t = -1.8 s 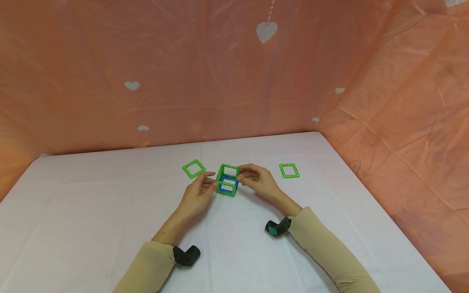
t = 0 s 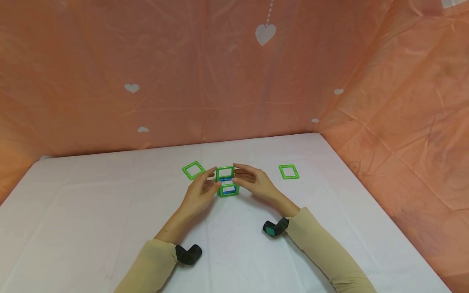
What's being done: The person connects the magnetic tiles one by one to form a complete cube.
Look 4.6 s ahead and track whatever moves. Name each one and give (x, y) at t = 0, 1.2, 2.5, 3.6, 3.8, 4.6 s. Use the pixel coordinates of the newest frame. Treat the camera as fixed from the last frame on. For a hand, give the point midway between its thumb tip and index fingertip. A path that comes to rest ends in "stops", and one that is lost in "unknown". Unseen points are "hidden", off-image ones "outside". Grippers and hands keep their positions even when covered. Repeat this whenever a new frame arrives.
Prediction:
right hand: (232, 173) (246, 172) (268, 171) (276, 170) (277, 170) (280, 172)

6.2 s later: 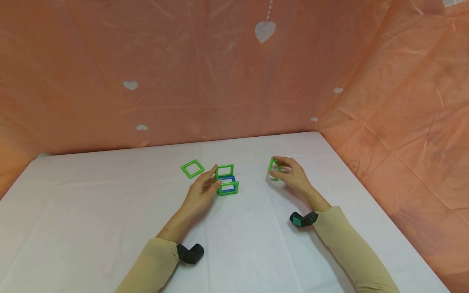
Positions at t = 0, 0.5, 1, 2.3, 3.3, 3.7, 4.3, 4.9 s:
green square magnetic tile: (275, 168) (267, 170) (261, 171) (248, 174) (239, 177) stops
right hand: (269, 165) (263, 166) (258, 167) (246, 170) (237, 173) (235, 173) (231, 173) (231, 171)

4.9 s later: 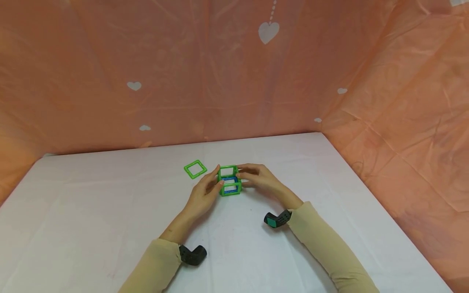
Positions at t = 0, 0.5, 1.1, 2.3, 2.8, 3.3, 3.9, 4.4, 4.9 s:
green square magnetic tile: (195, 169) (195, 169) (195, 169) (196, 169) (196, 169) (203, 165) (217, 163) (227, 169) (229, 170)
left hand: (219, 173) (218, 173) (216, 172) (191, 170) (189, 171) (196, 167) (210, 165) (220, 170) (222, 171)

